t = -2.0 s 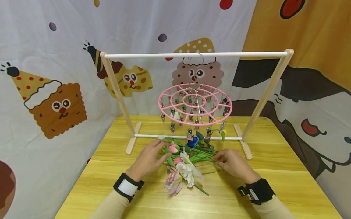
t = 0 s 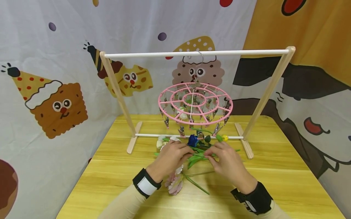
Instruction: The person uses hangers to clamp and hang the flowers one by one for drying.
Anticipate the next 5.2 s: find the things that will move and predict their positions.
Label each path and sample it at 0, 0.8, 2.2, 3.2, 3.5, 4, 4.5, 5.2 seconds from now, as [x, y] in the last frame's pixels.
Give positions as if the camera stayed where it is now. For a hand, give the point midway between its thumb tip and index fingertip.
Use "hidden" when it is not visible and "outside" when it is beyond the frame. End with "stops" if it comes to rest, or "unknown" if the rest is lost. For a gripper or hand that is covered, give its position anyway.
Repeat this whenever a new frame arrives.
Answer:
large white ruffled flower: [177, 152] [167, 149] [173, 160] [177, 157] [178, 157] [182, 158] [187, 159] [192, 156]
left hand: [195, 156] [184, 152] [176, 146] [175, 144] [176, 144] [180, 145] [184, 145] [186, 144]
right hand: [208, 157] [213, 153] [189, 145] [190, 137] [190, 137] [189, 134] [188, 133] [193, 132]

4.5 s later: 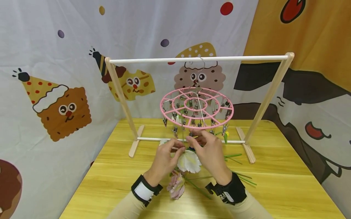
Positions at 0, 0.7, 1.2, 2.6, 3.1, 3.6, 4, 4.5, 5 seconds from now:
large white ruffled flower: [189, 162] [194, 159] [195, 158] [200, 155] [200, 153] [207, 154] [211, 153] [216, 151] [220, 147]
left hand: [186, 148] [188, 147] [189, 146] [191, 146] [190, 148] [188, 154] [188, 160] [186, 169] [183, 172]
right hand: [190, 137] [195, 135] [196, 134] [195, 135] [198, 134] [204, 134] [209, 133] [216, 131] [222, 130]

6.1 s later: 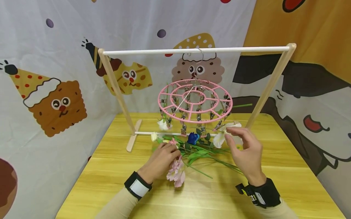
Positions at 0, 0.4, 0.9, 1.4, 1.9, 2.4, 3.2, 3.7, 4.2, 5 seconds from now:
cream tulip with green leaves: [154, 137] [150, 138] [151, 142] [156, 147] [168, 153] [174, 158] [183, 159] [187, 161] [188, 162] [191, 162]
large mauve-pink ruffled flower: [176, 173] [177, 185] stops
left hand: [180, 160] [178, 159] [181, 150] [185, 149] [184, 148] [180, 146] [181, 142] [184, 143] [188, 145] [191, 145]
right hand: [228, 135] [208, 157] [207, 156] [202, 146] [196, 138] [194, 139] [194, 134] [194, 132] [194, 131] [197, 129]

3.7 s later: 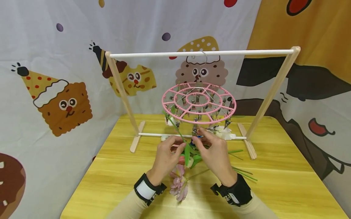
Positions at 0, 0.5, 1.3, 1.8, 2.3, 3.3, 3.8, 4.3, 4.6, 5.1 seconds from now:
cream tulip with green leaves: [190, 162] [191, 164] [195, 164] [198, 164] [200, 163] [206, 166] [209, 164] [211, 157] [215, 156] [220, 154]
left hand: [188, 145] [191, 146] [194, 147] [197, 146] [199, 146] [202, 147] [202, 147] [200, 148] [198, 151] [195, 155]
right hand: [197, 134] [197, 133] [200, 131] [205, 131] [206, 131] [204, 132] [204, 132] [206, 132] [209, 132] [216, 131]

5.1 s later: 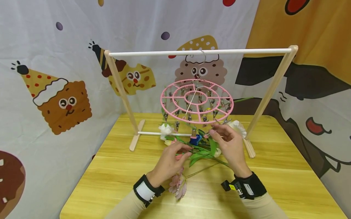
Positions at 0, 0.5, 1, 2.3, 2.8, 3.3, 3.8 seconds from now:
cream tulip with green leaves: [217, 152] [223, 150] [225, 144] [223, 134] stops
large mauve-pink ruffled flower: [178, 184] [178, 184] [178, 184] [176, 188] [178, 178] [184, 171] [188, 167]
left hand: [194, 153] [192, 158] [198, 170] [196, 172] [194, 162] [196, 155] [196, 153]
right hand: [214, 129] [221, 127] [227, 124] [221, 158] [224, 147] [213, 145] [205, 144]

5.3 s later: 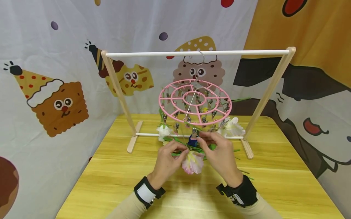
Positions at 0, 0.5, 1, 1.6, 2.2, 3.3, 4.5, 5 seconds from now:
large mauve-pink ruffled flower: [192, 162] [193, 162] [194, 161] [198, 161] [201, 161] [207, 161] [214, 156] [221, 154]
left hand: [190, 151] [190, 151] [191, 150] [195, 149] [197, 149] [203, 149] [191, 153] [190, 160]
right hand: [200, 139] [197, 135] [197, 132] [199, 133] [203, 131] [202, 131] [212, 133] [219, 130]

